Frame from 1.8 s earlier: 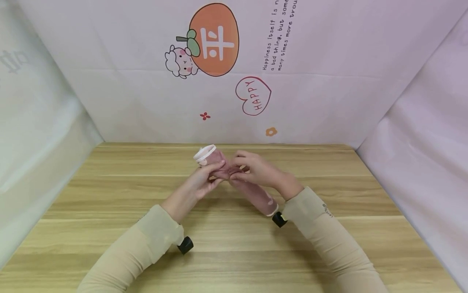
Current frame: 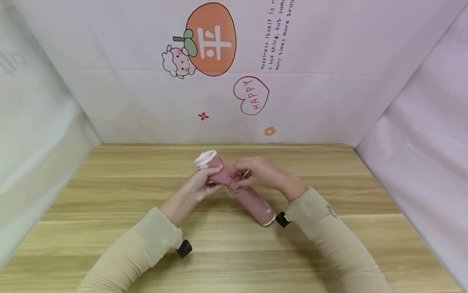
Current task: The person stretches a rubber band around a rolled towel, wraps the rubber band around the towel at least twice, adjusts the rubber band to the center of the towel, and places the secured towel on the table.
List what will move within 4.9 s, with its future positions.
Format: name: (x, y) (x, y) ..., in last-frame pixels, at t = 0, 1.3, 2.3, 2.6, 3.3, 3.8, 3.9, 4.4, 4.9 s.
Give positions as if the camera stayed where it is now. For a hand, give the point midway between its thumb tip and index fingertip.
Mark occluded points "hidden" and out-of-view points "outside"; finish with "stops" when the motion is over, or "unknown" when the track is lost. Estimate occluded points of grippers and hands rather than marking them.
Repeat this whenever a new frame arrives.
rolled pink towel: (235, 186) (232, 174) (232, 173) (232, 174) (230, 174) (230, 177) (230, 177) (232, 184) (231, 182)
thin rubber band: (233, 181) (232, 174) (229, 173) (228, 173) (227, 173) (226, 175) (225, 175) (229, 179) (231, 180)
left hand: (227, 167) (221, 161) (223, 162) (222, 162) (219, 162) (223, 166) stops
right hand: (239, 185) (239, 175) (237, 174) (235, 175) (234, 179) (234, 172) (233, 172) (234, 179) (240, 182)

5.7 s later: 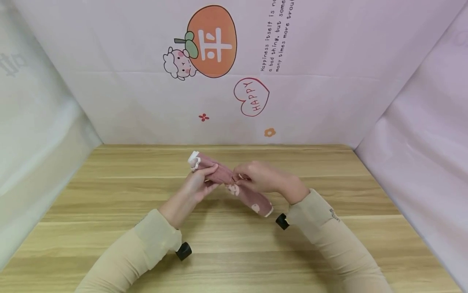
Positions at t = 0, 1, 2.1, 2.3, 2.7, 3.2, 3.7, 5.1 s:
rolled pink towel: (232, 182) (232, 182) (230, 175) (230, 174) (229, 173) (229, 174) (228, 176) (228, 180)
right hand: (243, 183) (241, 180) (238, 177) (238, 175) (237, 174) (239, 178) (231, 176) (244, 186)

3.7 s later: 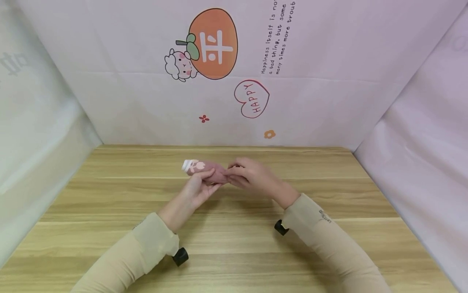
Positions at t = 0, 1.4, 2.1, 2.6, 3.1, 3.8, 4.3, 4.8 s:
thin rubber band: (228, 177) (236, 182) (237, 183) (236, 180) (236, 179) (231, 178) (232, 180) (235, 187)
right hand: (231, 177) (244, 187) (244, 186) (244, 180) (242, 178) (236, 177) (237, 182) (240, 190)

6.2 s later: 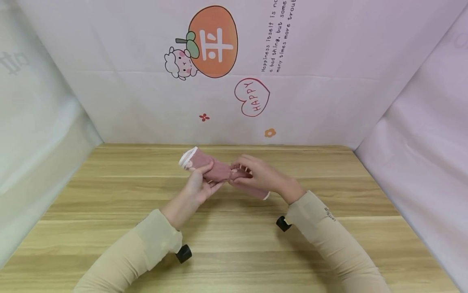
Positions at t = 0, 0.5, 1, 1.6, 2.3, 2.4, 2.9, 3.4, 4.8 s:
rolled pink towel: (226, 173) (225, 172) (224, 170) (226, 176) (224, 173) (224, 173) (224, 172) (228, 172) (231, 188)
thin rubber band: (230, 175) (229, 173) (226, 171) (227, 175) (223, 173) (223, 173) (224, 173) (228, 173) (234, 188)
left hand: (218, 164) (221, 161) (220, 160) (219, 164) (216, 160) (215, 158) (209, 154) (204, 158) (202, 186)
right hand: (237, 175) (235, 173) (232, 172) (234, 173) (234, 176) (235, 176) (242, 178) (249, 175) (264, 188)

